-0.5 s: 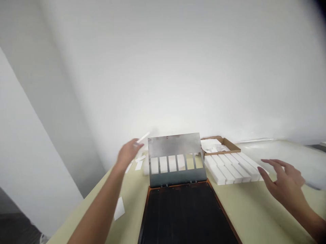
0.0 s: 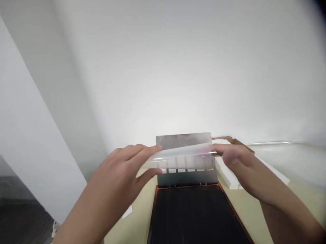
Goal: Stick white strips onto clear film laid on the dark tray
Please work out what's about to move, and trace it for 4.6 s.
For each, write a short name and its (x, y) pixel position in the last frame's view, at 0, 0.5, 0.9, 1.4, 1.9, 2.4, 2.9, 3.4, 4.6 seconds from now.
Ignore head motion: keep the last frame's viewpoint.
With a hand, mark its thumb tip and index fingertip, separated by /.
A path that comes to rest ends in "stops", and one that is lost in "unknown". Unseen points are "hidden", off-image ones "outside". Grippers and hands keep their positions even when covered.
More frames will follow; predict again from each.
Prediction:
translucent plastic film sheet: (181, 156) (185, 188) (158, 186) (195, 218) (160, 226) (178, 221) (203, 188) (198, 211) (191, 232)
left hand: (161, 168)/(161, 149) (173, 175)/(171, 141) (149, 155)/(146, 153) (178, 172)/(182, 149) (163, 176)/(175, 189) (194, 170)/(194, 160) (228, 192)/(230, 172) (211, 177)/(219, 185) (196, 178)/(201, 189)
right hand: (217, 152)/(201, 153) (188, 179)/(186, 190) (199, 179)/(195, 179) (202, 181)/(190, 187) (193, 195)/(189, 185) (205, 177)/(204, 182) (220, 171)/(220, 175) (210, 171)/(209, 171) (204, 176)/(199, 187)

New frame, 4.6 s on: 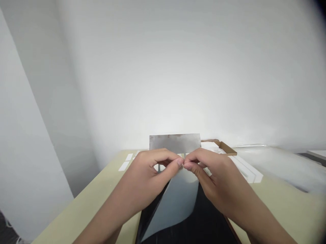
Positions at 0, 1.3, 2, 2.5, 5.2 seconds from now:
translucent plastic film sheet: (176, 200) (176, 205) (175, 204) (176, 211) (218, 190)
left hand: (182, 162)/(186, 172) (176, 163)/(180, 176) (184, 163)/(182, 175) (183, 171)/(202, 160) (192, 189)/(197, 197)
right hand: (189, 162)/(185, 171) (188, 166)/(186, 178) (189, 169)/(190, 182) (193, 165)/(194, 178) (274, 144)/(286, 158)

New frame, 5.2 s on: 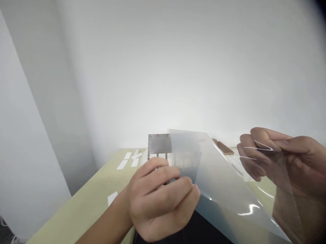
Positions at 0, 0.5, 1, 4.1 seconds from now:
translucent plastic film sheet: (214, 186) (214, 187) (212, 197) (163, 198)
left hand: (189, 186)/(193, 193) (171, 192)/(182, 190) (150, 203)/(154, 207) (154, 164)/(156, 164)
right hand: (268, 144)/(278, 157) (257, 138)/(268, 150) (253, 137)/(259, 150) (196, 191)/(190, 199)

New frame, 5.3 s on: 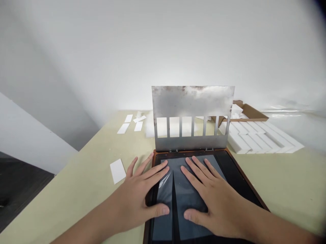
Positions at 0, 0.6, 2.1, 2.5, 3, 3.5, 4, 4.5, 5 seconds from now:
translucent plastic film sheet: (186, 197) (190, 199) (197, 195) (197, 195) (197, 194) (200, 193) (196, 193) (198, 194) (194, 193)
left hand: (165, 211)/(169, 167) (178, 205)/(179, 162) (180, 188)/(183, 158) (205, 210)/(202, 171) (204, 213)/(200, 173) (205, 207)/(208, 173) (227, 206)/(210, 163) (227, 211)/(211, 165) (214, 179)/(208, 163)
right hand: (187, 219)/(183, 169) (201, 206)/(193, 165) (221, 206)/(205, 169) (221, 217)/(203, 175) (222, 217)/(204, 174) (228, 198)/(212, 164) (233, 214)/(212, 162) (238, 219)/(213, 163) (228, 199)/(212, 161)

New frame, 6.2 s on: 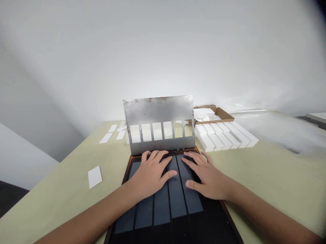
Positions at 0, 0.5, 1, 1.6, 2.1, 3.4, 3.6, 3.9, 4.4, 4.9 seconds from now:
left hand: (175, 171)/(173, 159) (153, 196)/(161, 171) (152, 202)/(160, 172) (150, 193)/(157, 169) (145, 183)/(151, 170) (139, 171)/(144, 167) (140, 170)/(143, 168) (139, 169)/(142, 167) (138, 169)/(142, 168) (134, 166)/(140, 162)
right hand: (185, 183)/(182, 159) (185, 181)/(182, 158) (186, 180)/(182, 160) (186, 182)/(181, 160) (185, 194)/(176, 171) stops

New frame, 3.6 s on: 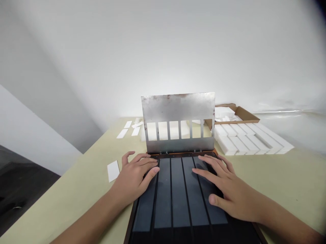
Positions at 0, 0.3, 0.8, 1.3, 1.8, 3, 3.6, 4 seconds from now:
left hand: (157, 168)/(159, 166) (157, 167)/(159, 165) (156, 167)/(158, 166) (152, 164)/(156, 159) (119, 196)/(125, 166) (135, 213)/(146, 189) (123, 194)/(128, 169) (112, 183)/(115, 162)
right hand: (206, 200)/(195, 171) (206, 199)/(195, 171) (206, 199)/(195, 171) (207, 200)/(195, 172) (215, 165)/(208, 151) (216, 179)/(206, 163) (204, 158)/(199, 143) unknown

